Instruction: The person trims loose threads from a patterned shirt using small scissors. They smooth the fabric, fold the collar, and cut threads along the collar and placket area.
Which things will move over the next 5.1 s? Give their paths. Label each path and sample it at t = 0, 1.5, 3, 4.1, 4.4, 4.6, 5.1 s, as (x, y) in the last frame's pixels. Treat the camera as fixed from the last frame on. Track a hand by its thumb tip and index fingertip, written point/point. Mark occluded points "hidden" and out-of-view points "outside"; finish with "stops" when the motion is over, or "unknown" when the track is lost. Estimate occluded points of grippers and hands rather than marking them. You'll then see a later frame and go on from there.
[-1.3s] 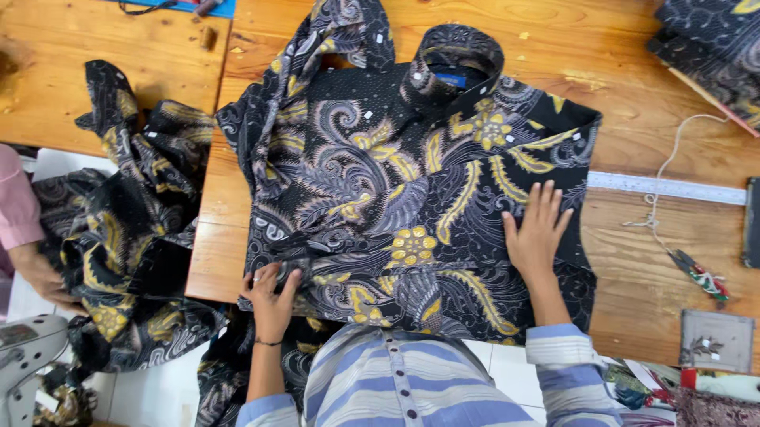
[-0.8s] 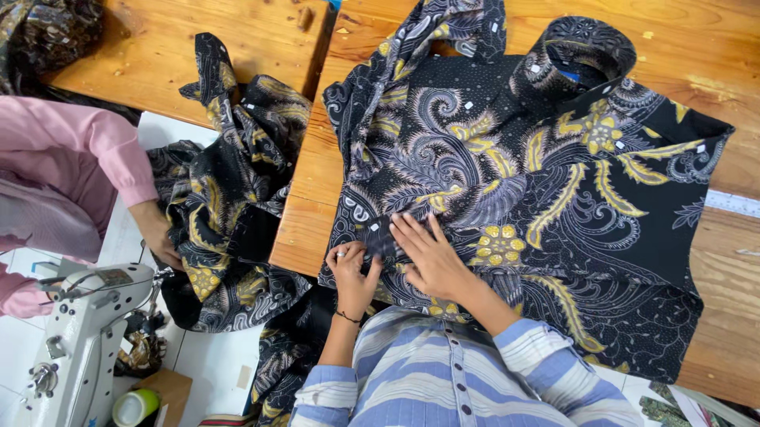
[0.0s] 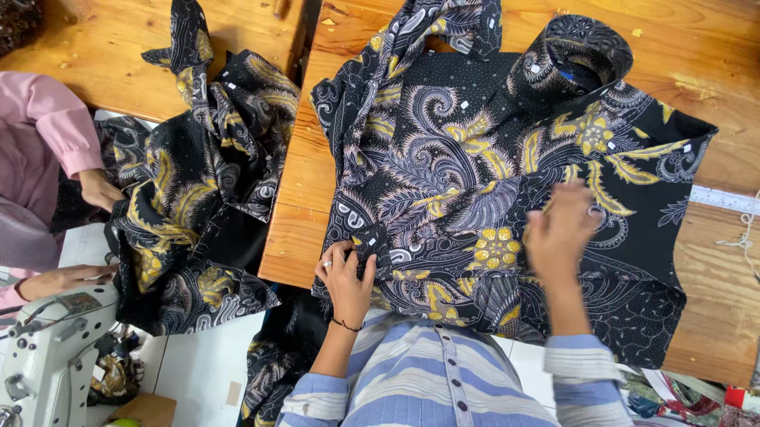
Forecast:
black and gold batik shirt: (501, 208) (519, 203) (501, 208) (516, 205) (523, 216) (521, 219) (543, 220)
left hand: (374, 256)/(360, 255) (395, 68)/(410, 73) (377, 199)/(377, 169) (534, 269)/(539, 211) (567, 302)/(606, 278) (566, 305)/(613, 298) (599, 324)/(622, 310)
right hand: (529, 216)/(556, 189) (590, 324)/(582, 321) (598, 365)/(594, 336) (607, 332)/(613, 332) (609, 330)/(623, 336) (619, 338)/(643, 320) (743, 336)/outside

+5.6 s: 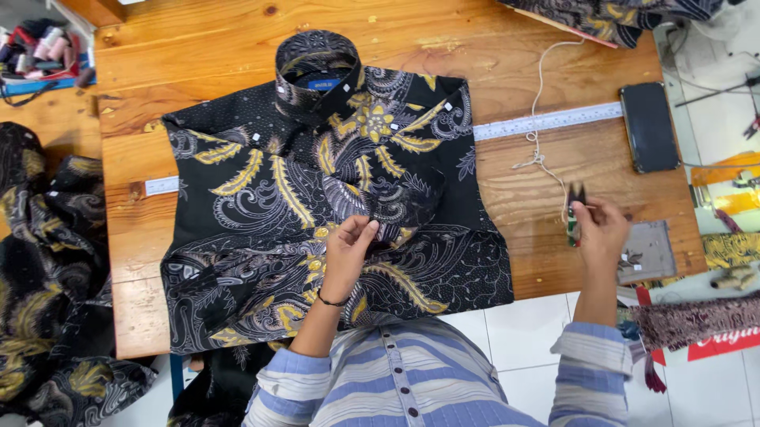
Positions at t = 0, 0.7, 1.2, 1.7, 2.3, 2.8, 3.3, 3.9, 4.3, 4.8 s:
black and gold batik shirt: (330, 208) (314, 201) (311, 197) (309, 194) (306, 194) (306, 194) (309, 200) (307, 202) stops
small thread scissors: (576, 213) (402, 211) (398, 221) (432, 221) (443, 224) (432, 207) (445, 209) (440, 213) (436, 222) (438, 227)
left hand: (375, 225)/(378, 227) (377, 231)/(373, 233) (374, 217)/(377, 220) (371, 224)/(372, 225) (369, 225)/(372, 226) (368, 229)/(369, 231) (355, 227)/(358, 230) (360, 232)/(361, 234) (359, 236)/(360, 237) (355, 239)/(359, 243)
right hand: (577, 205)/(583, 198) (387, 212)/(391, 215) (381, 217)/(380, 208) (401, 209)/(396, 217) (409, 215)/(411, 214) (402, 202)/(406, 188) (408, 211)/(423, 222) (401, 216)/(417, 228) (399, 223)/(417, 235) (400, 230)/(420, 241)

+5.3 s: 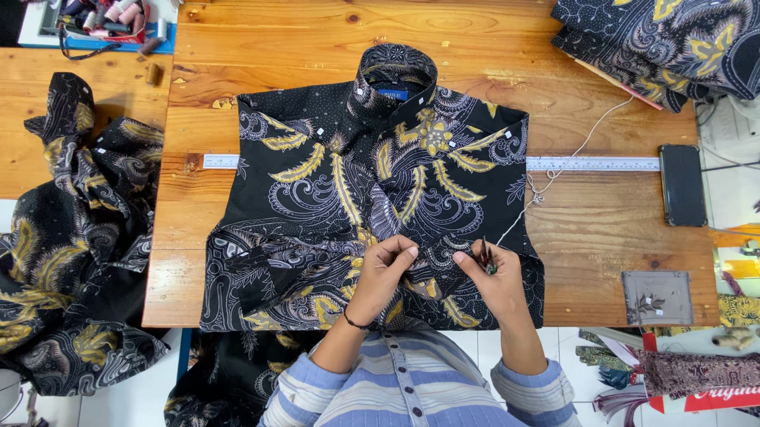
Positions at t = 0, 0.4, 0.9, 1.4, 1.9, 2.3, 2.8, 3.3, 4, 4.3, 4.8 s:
small thread scissors: (487, 257) (468, 261) (429, 271) (430, 275) (438, 266) (435, 265) (439, 286) (419, 301) (418, 297) stops
left hand: (415, 250)/(419, 256) (422, 262)/(419, 256) (401, 316)/(394, 284) (373, 286)/(373, 274) (370, 284)/(381, 272) (369, 279)/(378, 269) (382, 280)/(379, 262) stops
right hand: (453, 255)/(473, 265) (434, 264)/(439, 259) (395, 279)/(409, 278) (396, 282)/(404, 281) (404, 273)/(410, 272) (405, 267)/(409, 268) (428, 282)/(423, 281) (409, 290)/(394, 282) stops

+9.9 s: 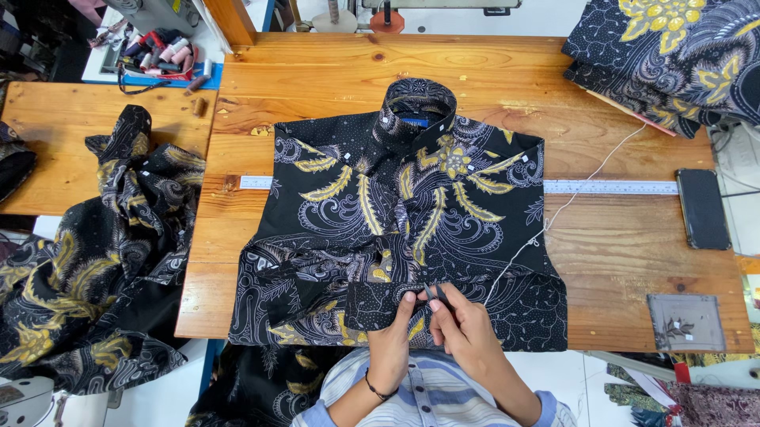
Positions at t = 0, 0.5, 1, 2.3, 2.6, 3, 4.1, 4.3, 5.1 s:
left hand: (409, 296)/(409, 287) (408, 297)/(409, 286) (409, 297)/(413, 288) (406, 297)/(408, 286) (405, 296)/(408, 286) (405, 297)/(406, 285) (405, 298)/(409, 290) (405, 297)/(406, 287) (395, 316)/(387, 293)
right hand: (434, 300)/(421, 295) (434, 301)/(421, 296) (429, 297)/(420, 295) (433, 298)/(419, 295) (432, 298)/(418, 295) (432, 299)/(417, 297) (431, 299)/(419, 299) (432, 302)/(419, 299) (417, 317)/(412, 301)

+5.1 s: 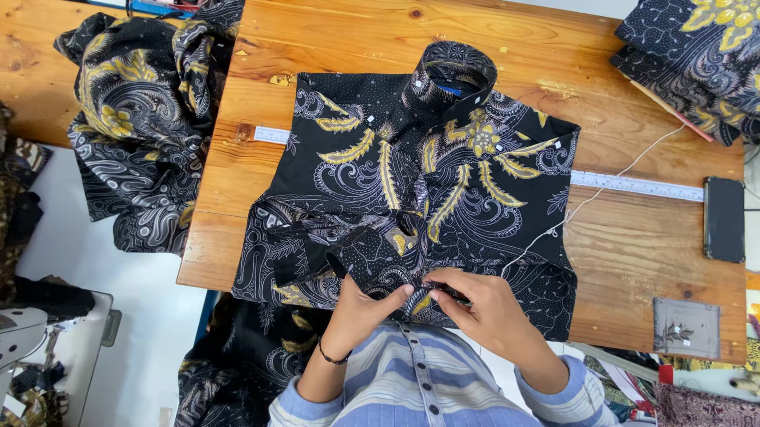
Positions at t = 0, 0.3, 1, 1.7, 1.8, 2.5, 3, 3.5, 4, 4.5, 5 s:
small thread scissors: (451, 293) (451, 295) (453, 297) (461, 293) (467, 289) (458, 290) (464, 285) (446, 326) (443, 322) stops
left hand: (409, 290)/(403, 266) (412, 292)/(405, 266) (413, 296)/(409, 274) (418, 295)/(412, 271) (413, 288)/(407, 268) (423, 281)/(425, 274) (418, 285)/(420, 274) (416, 283)/(419, 288) (414, 286)/(417, 287) stops
right hand: (433, 295)/(429, 278) (434, 297)/(429, 279) (436, 301)/(429, 283) (444, 297)/(437, 283) (453, 290)/(445, 278) (435, 281)/(441, 281) (436, 278)/(440, 282) (435, 299)/(426, 307) (430, 294)/(427, 305) (431, 290)/(422, 300) (428, 291)/(419, 298)

